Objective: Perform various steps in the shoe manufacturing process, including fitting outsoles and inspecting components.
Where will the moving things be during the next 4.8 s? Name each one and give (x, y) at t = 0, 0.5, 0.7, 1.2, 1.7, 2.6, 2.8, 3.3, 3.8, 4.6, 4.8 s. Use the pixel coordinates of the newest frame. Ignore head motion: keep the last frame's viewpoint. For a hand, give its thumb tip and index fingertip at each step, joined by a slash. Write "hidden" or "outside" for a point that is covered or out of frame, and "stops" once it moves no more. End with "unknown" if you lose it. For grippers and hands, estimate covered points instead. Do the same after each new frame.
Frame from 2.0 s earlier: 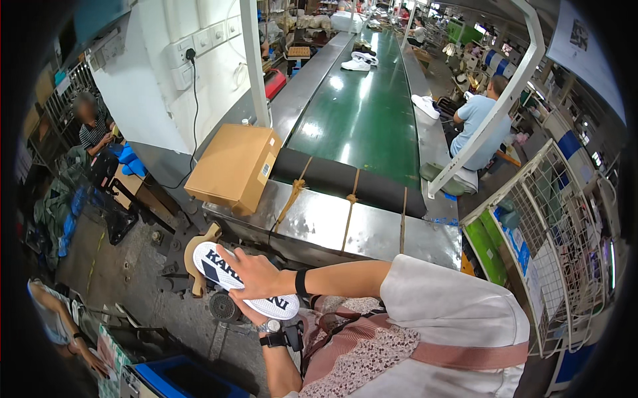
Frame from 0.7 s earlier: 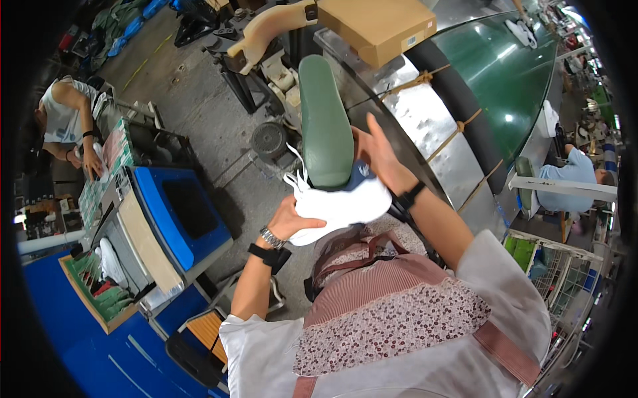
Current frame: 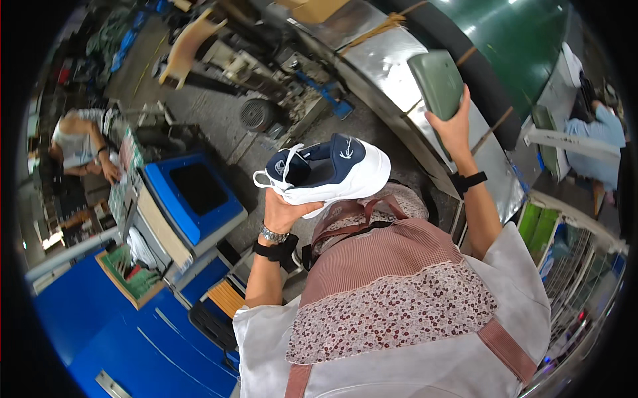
white sneaker with navy lining: (327, 174) (406, 131) (424, 128) (423, 70) (438, 74) stops
green shoe last: (437, 90) (485, 164) stops
white sneaker with navy lining: hidden hidden hidden hidden (143, 245) (143, 245) (143, 245) (148, 233) (170, 221) (326, 151) (312, 119)
green shoe last: hidden hidden hidden hidden hidden (133, 267) (133, 267) hidden hidden (270, 122) (257, 98)
left hand: (324, 207)/(303, 163) (404, 161)/(395, 127) (418, 153)/(417, 112) (351, 149)/(339, 130) (310, 237)/(302, 240) (250, 215)/(247, 216) (231, 214)/(228, 213) (147, 211)/(144, 215) (144, 215)/(142, 215) (283, 166)/(267, 171) (294, 138)/(283, 131)
right hand: (430, 114)/(464, 84) (484, 142)/(496, 120) (472, 135)/(470, 118) (446, 111)/(449, 98) (376, 55)/(369, 34) (185, 144)/(169, 134) (224, 150)/(212, 140) (290, 172)/(288, 161) (325, 192)/(328, 181) (339, 108)/(310, 122) (323, 86)/(324, 63)

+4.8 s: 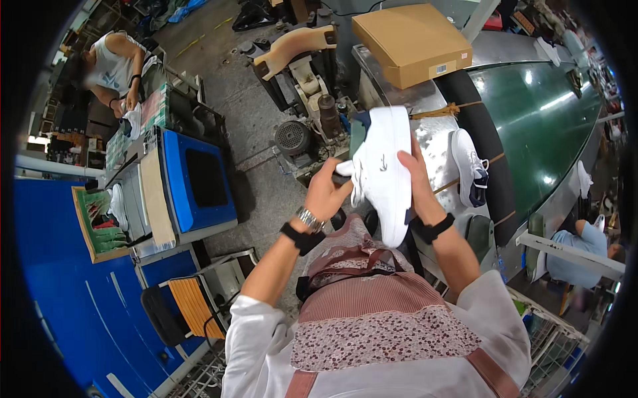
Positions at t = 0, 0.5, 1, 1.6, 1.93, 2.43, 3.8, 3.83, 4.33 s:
white sneaker with navy lining: (382, 174) (355, 115) (363, 114) (361, 109) (364, 124) (363, 125) (403, 193) (414, 192) (439, 192)
green shoe last: (358, 137) hidden hidden hidden hidden hidden (507, 211) (511, 218) (489, 257)
left hand: (350, 181)/(341, 170) (345, 132)/(345, 121) (352, 130)/(353, 119) (358, 120)/(362, 113) (341, 126)/(365, 118) (335, 118)/(366, 103) (396, 202)/(410, 166) (407, 199)/(424, 163) (434, 186)/(456, 175)
right hand: (399, 151)/(398, 130) (332, 99)/(352, 55) (341, 97)/(359, 56) (324, 103)/(334, 54) (338, 117)/(346, 67) (335, 119)/(349, 68) (485, 234)/(517, 223) (492, 238)/(522, 232) (478, 252)/(497, 250)

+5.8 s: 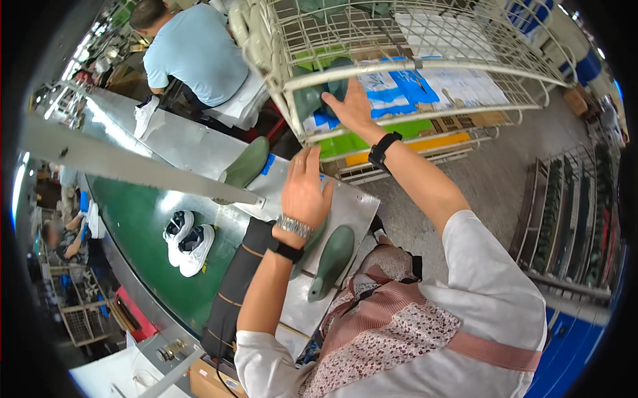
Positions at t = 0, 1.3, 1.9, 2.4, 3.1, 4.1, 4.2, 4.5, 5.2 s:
green shoe last: (332, 261) (332, 261) (335, 257) (340, 227) (393, 205) (379, 80) (376, 78) (372, 77) (414, 85)
green shoe last: (310, 242) (310, 242) (308, 233) (314, 239) (362, 213) (349, 83) (342, 86) stops
green shoe last: (307, 94) (314, 82) (312, 97) stops
green shoe last: (338, 80) (338, 72) (336, 94) stops
left hand: (328, 181)/(317, 148) (314, 119)/(310, 96) (289, 254)/(287, 253) (311, 261)/(308, 253) (378, 237)/(352, 220) (381, 137)/(363, 107) (381, 156)/(358, 134) (380, 182)/(361, 162) (404, 181)/(387, 153)
right hand: (324, 97)/(349, 73) (325, 108)/(339, 72) (334, 280)/(318, 271) (347, 233)/(346, 211) (406, 223)/(397, 199) (373, 82)/(376, 82) (369, 89)/(374, 89) (370, 97)/(379, 73) (425, 90)/(431, 81)

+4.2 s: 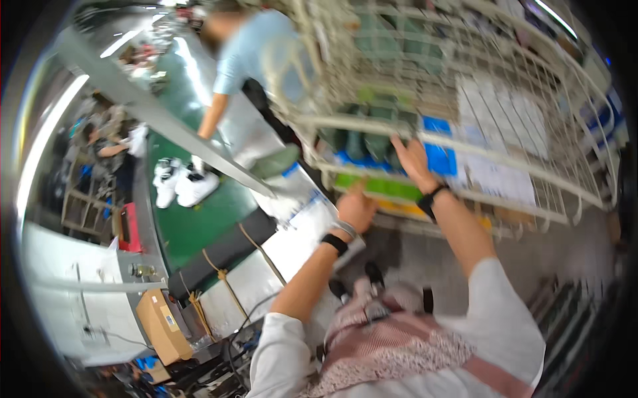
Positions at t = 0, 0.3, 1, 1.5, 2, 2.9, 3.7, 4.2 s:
green shoe last: (404, 131) (400, 130) (430, 150) (381, 224) (182, 339) (145, 394) (150, 390) (166, 383)
left hand: (373, 202)/(363, 174) (364, 224)/(356, 199) (382, 232)/(376, 201) (394, 239)/(365, 185) (190, 311)/(191, 321) (249, 378)/(253, 379) (239, 380)/(239, 378) (170, 376)/(168, 360)
right hand: (390, 139)/(400, 141) (389, 146)/(407, 127) (434, 157)/(446, 151) (406, 216)/(401, 177) (233, 328)/(187, 303) (149, 378)/(130, 375) (159, 376)/(143, 372) (181, 366)/(189, 366)

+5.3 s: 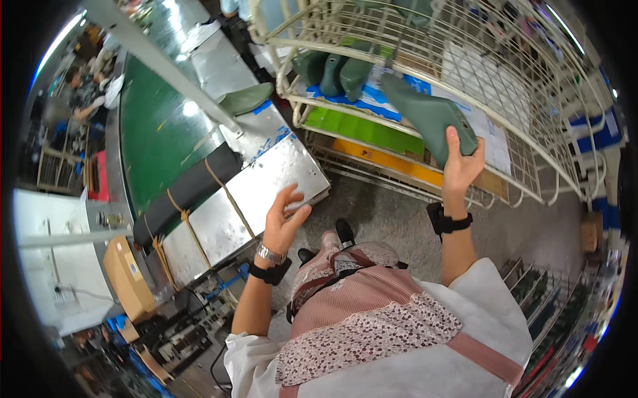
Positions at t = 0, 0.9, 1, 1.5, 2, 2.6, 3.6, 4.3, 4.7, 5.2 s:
white sneaker with navy lining: outside outside outside outside outside outside (222, 375) (172, 331) (171, 334) (174, 340)
green shoe last: hidden outside outside outside outside outside (223, 374) (170, 336) hidden hidden
white sneaker with navy lining: outside outside outside outside outside outside (191, 259) (166, 342) stops
green shoe last: hidden hidden outside outside outside outside (176, 247) (158, 287) stops
left hand: (308, 209)/(296, 185) (339, 341)/(341, 342) (340, 349)/(343, 349) outside/(313, 394) outside outside (233, 382)/(236, 374) (180, 348)/(181, 342) (179, 343)/(179, 332) (188, 345)/(180, 326)
right hand: (450, 129)/(462, 129) (280, 229)/(271, 218) (270, 295)/(259, 288) outside/(256, 397) outside outside (187, 238)/(184, 230) (160, 335)/(150, 320) (169, 348)/(145, 338) (176, 348)/(149, 341)

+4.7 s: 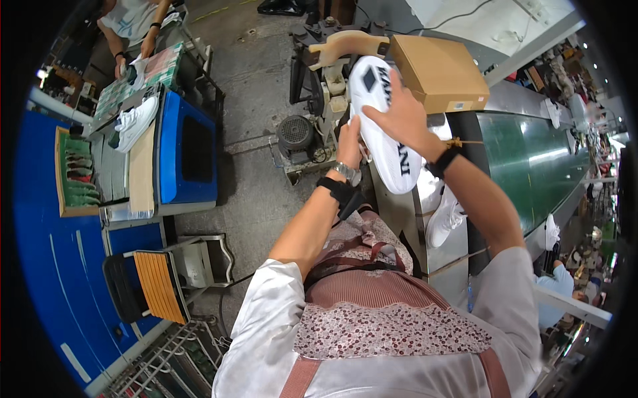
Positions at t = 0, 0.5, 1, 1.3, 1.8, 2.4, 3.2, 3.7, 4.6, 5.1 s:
white sneaker with navy lining: (384, 124) (382, 134) (381, 139) (386, 143) (343, 232) (428, 149) (441, 163) stops
green shoe last: hidden hidden hidden hidden (373, 119) (454, 213) (449, 265) stops
white sneaker with navy lining: (446, 217) (446, 217) (446, 217) (446, 217) (446, 217) (446, 217) (498, 214) (410, 139) (389, 128) (393, 129)
left hand: (356, 115)/(363, 116) (357, 143)/(382, 138) (362, 144)/(390, 137) (365, 155)/(387, 151) (322, 248)/(316, 235) (413, 174)/(394, 159) (455, 213)/(451, 207) (365, 125)/(393, 124) (348, 129)/(380, 124) (349, 133)/(376, 122)
right hand: (368, 110)/(394, 71) (367, 126)/(394, 83) (371, 134)/(405, 92) (377, 144)/(419, 107) (403, 121)/(364, 122) (492, 223)/(472, 212) (479, 224)/(476, 214) (386, 119)/(411, 84) (359, 131)/(380, 84) (363, 140)/(395, 92)

